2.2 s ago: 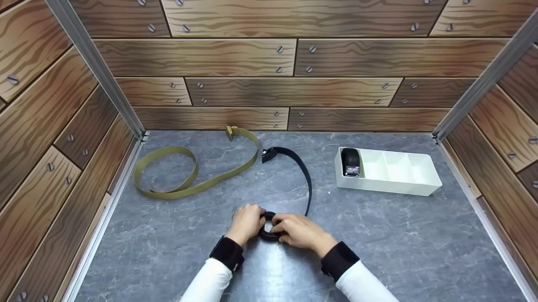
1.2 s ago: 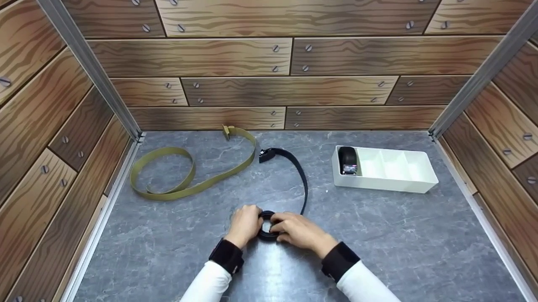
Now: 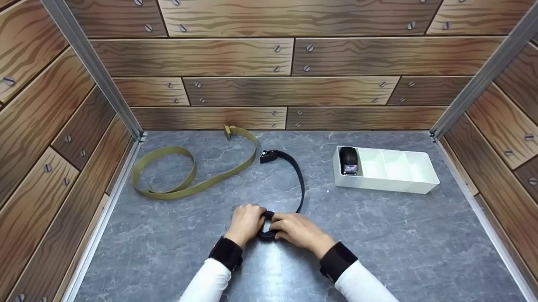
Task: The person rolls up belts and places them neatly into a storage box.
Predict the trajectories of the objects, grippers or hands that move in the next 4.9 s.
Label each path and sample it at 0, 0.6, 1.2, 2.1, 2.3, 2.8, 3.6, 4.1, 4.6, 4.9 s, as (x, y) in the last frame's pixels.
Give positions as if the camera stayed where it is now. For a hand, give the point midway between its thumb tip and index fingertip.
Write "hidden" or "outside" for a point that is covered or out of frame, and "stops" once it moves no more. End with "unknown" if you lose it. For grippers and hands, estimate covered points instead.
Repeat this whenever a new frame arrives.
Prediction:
right hand: (279, 235) (291, 227) (306, 218) (302, 220) (288, 229) (282, 226) (279, 228) stops

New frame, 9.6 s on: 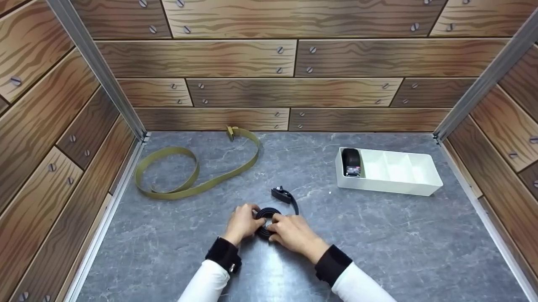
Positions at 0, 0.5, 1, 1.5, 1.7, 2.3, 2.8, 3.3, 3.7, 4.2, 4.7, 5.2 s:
right hand: (276, 236) (282, 239) (282, 238) (283, 237) (283, 238) (280, 237) (283, 239) (280, 235) (280, 232) (289, 220) (292, 210) (294, 206)

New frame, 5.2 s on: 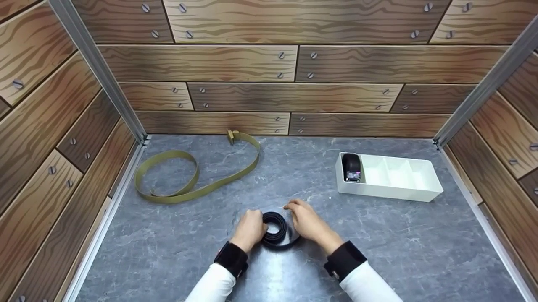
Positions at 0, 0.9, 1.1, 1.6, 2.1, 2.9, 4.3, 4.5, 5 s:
right hand: (294, 211) (284, 237) (285, 237) (286, 239) (286, 236) (287, 233) (283, 240) (286, 238) (292, 230)

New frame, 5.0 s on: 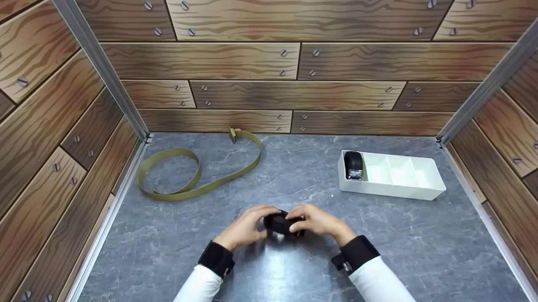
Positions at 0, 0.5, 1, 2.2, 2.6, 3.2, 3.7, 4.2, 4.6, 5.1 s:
black leather belt: (280, 225) (281, 224) (276, 224) (297, 213) (334, 179) (382, 148) (378, 156) (374, 164) stops
left hand: (283, 223) (286, 224) (281, 223) (274, 217) (258, 221) (254, 225) (254, 225) (254, 225) (254, 225) (247, 216)
right hand: (294, 227) (296, 222) (286, 222) (307, 211) (345, 178) (392, 148) (387, 156) (381, 165) stops

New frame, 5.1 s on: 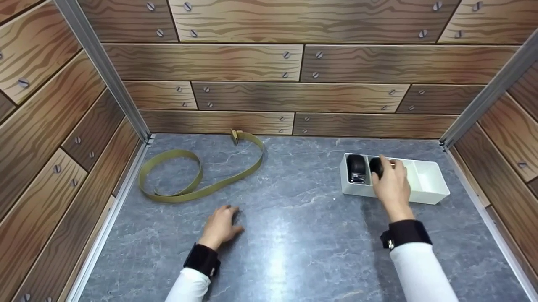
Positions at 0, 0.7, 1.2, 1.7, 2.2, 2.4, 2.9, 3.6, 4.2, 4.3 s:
olive green canvas belt: (184, 197) (186, 200) (222, 210) (254, 225) (252, 224) (253, 232) (287, 229) (306, 227) (321, 210) (325, 207)
left hand: (249, 219) (231, 201) (277, 224) (256, 210) (236, 204) (238, 210) (251, 226) (270, 238) (256, 232) (256, 231)
right hand: (381, 167) (329, 195) (293, 220) (309, 227) (293, 236) (289, 239) (325, 219) (290, 239) (299, 236) (305, 233)

